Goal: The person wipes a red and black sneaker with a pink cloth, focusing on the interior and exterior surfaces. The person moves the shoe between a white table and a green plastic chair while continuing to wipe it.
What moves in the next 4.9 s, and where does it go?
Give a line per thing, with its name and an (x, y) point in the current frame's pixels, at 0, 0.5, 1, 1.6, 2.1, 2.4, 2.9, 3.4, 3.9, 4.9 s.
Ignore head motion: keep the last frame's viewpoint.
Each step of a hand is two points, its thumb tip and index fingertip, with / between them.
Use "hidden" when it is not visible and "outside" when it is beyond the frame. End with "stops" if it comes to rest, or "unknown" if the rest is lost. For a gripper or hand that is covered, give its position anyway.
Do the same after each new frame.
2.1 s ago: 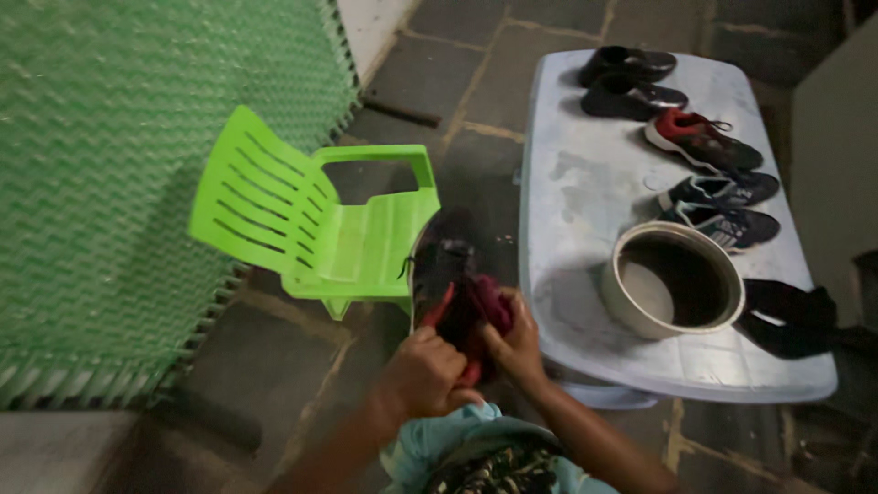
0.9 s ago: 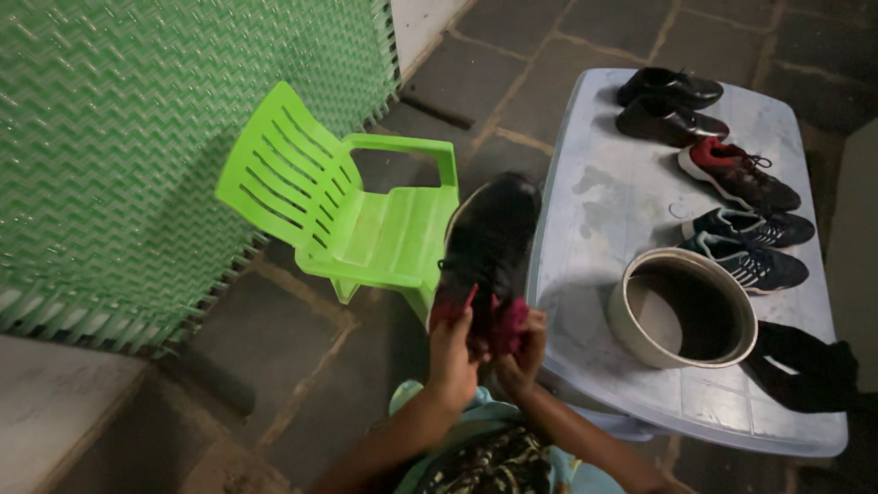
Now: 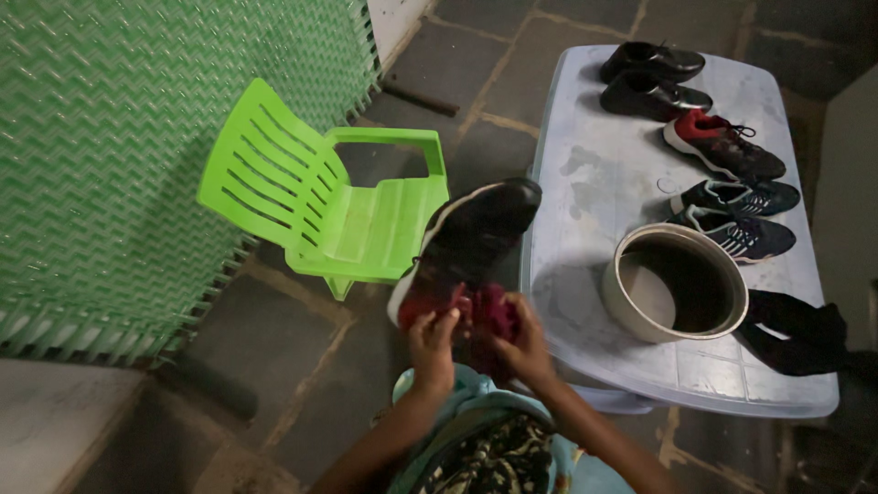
red and black sneaker: (464, 254) (473, 281) (491, 300) (508, 306) (518, 316) (522, 323) (537, 318) (555, 315) (579, 322) (592, 319)
pink cloth: (497, 313) (486, 318) (492, 312) (513, 308) (544, 316) (557, 337) (571, 318) (596, 322) (574, 366) (643, 378)
left hand: (452, 313)/(453, 309) (432, 331)/(430, 313) (462, 336)/(466, 318) (466, 327)/(470, 307) (484, 335)/(491, 326) (486, 332)/(491, 327) (505, 323)/(510, 325) (524, 321)/(526, 320) (534, 310)/(531, 293) (572, 344)/(576, 291)
right hand: (491, 335)/(501, 302) (474, 366)/(461, 346) (498, 356)/(487, 314) (508, 350)/(503, 308) (532, 355)/(529, 317) (544, 377)/(537, 355) (535, 362)/(547, 320) (564, 349)/(583, 321) (573, 405)/(575, 365) (580, 386)/(598, 343)

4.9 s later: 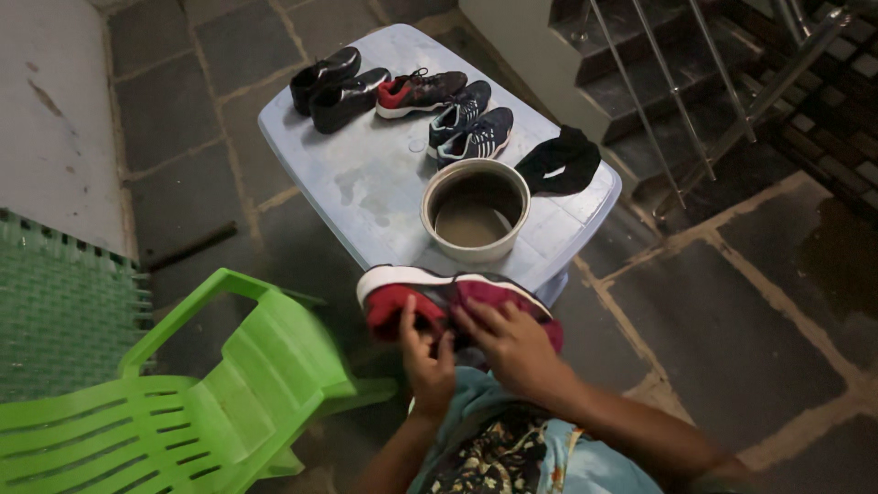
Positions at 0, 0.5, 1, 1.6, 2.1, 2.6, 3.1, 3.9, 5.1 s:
red and black sneaker: (442, 302) (433, 302) (442, 316) (459, 294) (442, 291) (451, 283) (450, 286) (441, 288) (444, 325)
pink cloth: (505, 305) (506, 287) (502, 293) (512, 306) (477, 359) (456, 328) (497, 294) (485, 303) (491, 277)
left hand: (449, 332)/(412, 296) (437, 336)/(396, 305) (427, 337)/(391, 309) (438, 332)/(395, 308) (418, 347)/(373, 318) (426, 345)/(381, 317) (434, 347)/(378, 312) (418, 350)/(393, 325) (450, 368)/(421, 322)
right hand: (481, 354)/(458, 315) (481, 327)/(460, 290) (491, 346)/(463, 309) (506, 339)/(499, 311) (488, 378)/(472, 359) (461, 377)/(442, 347) (507, 328)/(496, 301) (476, 353)/(476, 313) (511, 317)/(485, 288)

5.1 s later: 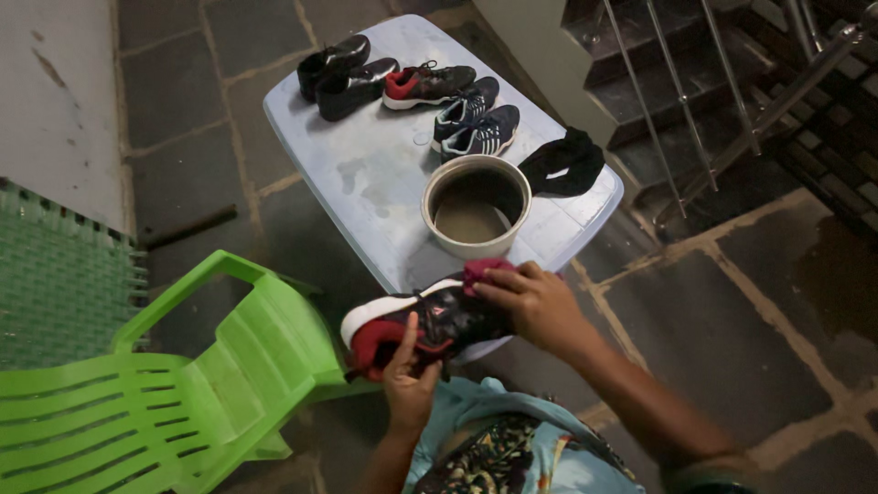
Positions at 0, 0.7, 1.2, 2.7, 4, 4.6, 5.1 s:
red and black sneaker: (436, 320) (447, 318) (459, 302) (406, 294) (494, 289) (664, 312) (717, 337)
pink cloth: (486, 274) (525, 282) (521, 289) (433, 324) (571, 319) (671, 348) (752, 434)
left hand: (439, 363)/(413, 316) (424, 360)/(399, 311) (419, 350)/(405, 307) (380, 341)/(380, 319) (458, 315)/(463, 299) (597, 329)/(609, 305) (648, 336)/(663, 312)
right hand: (503, 315)/(479, 285) (531, 309)/(525, 285) (512, 320)/(518, 293) (456, 369)/(430, 344) (573, 353)/(575, 319) (642, 385)/(658, 360) (751, 457)/(757, 437)

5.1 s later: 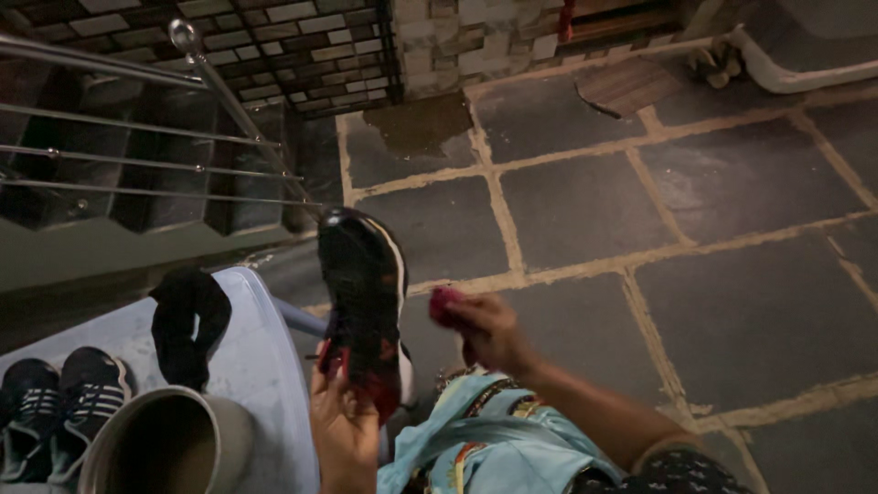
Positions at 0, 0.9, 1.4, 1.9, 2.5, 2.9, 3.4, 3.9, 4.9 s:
red and black sneaker: (364, 309) (307, 362) (246, 429) outside outside outside outside (302, 380) (326, 491)
pink cloth: (447, 309) (376, 368) (253, 470) (292, 440) (291, 439) (253, 485) outside (514, 174) outside
left hand: (341, 371)/(329, 342) (302, 434)/(269, 406) outside outside outside outside outside (284, 473)/(227, 441) outside
right hand: (462, 319)/(451, 306) (407, 380)/(381, 375) (299, 491)/outside (320, 441)/(290, 433) (310, 428)/(276, 429) (284, 470)/(247, 479) outside (532, 179)/(535, 152) outside

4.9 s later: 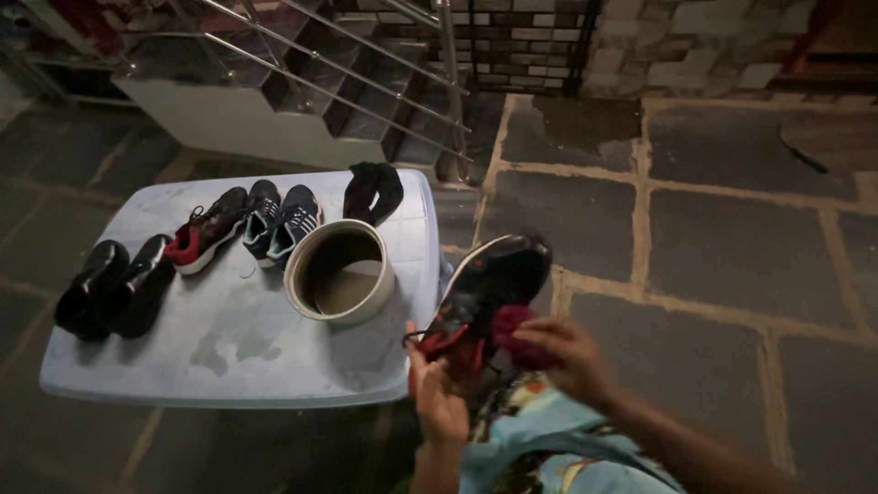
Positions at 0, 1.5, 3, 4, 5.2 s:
red and black sneaker: (477, 302) outside (530, 373) (452, 412) (452, 458)
pink cloth: (519, 335) outside (532, 317) (472, 345) (452, 372)
left hand: (438, 361)/(412, 323) outside (536, 410)/(466, 375) (482, 429)/(419, 474) (496, 459)/outside
right hand: (533, 357)/(519, 336) outside (569, 334)/(536, 317) (514, 358)/(486, 381) (495, 380)/(460, 397)

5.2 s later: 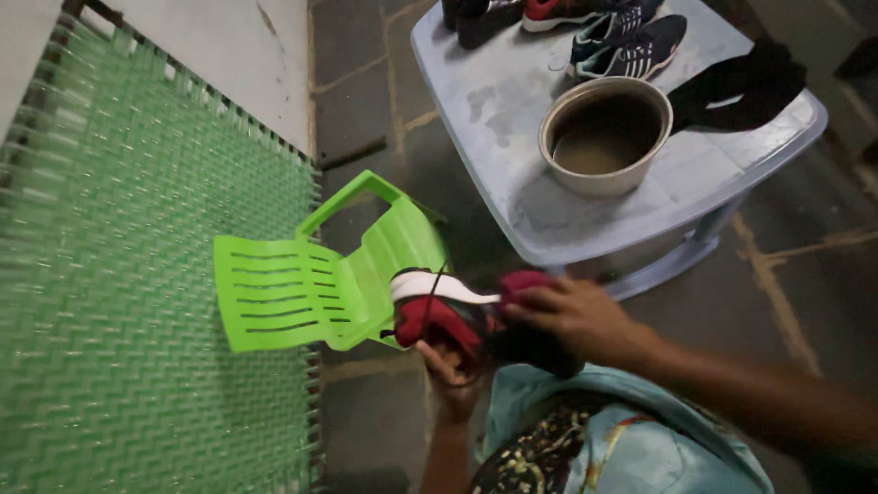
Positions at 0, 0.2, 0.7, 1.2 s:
pink cloth: (525, 288) (548, 276) (528, 307) (539, 310)
right hand: (541, 330)/(508, 305) (556, 309)/(525, 283) (525, 359)/(487, 339) (532, 368)/(494, 347)

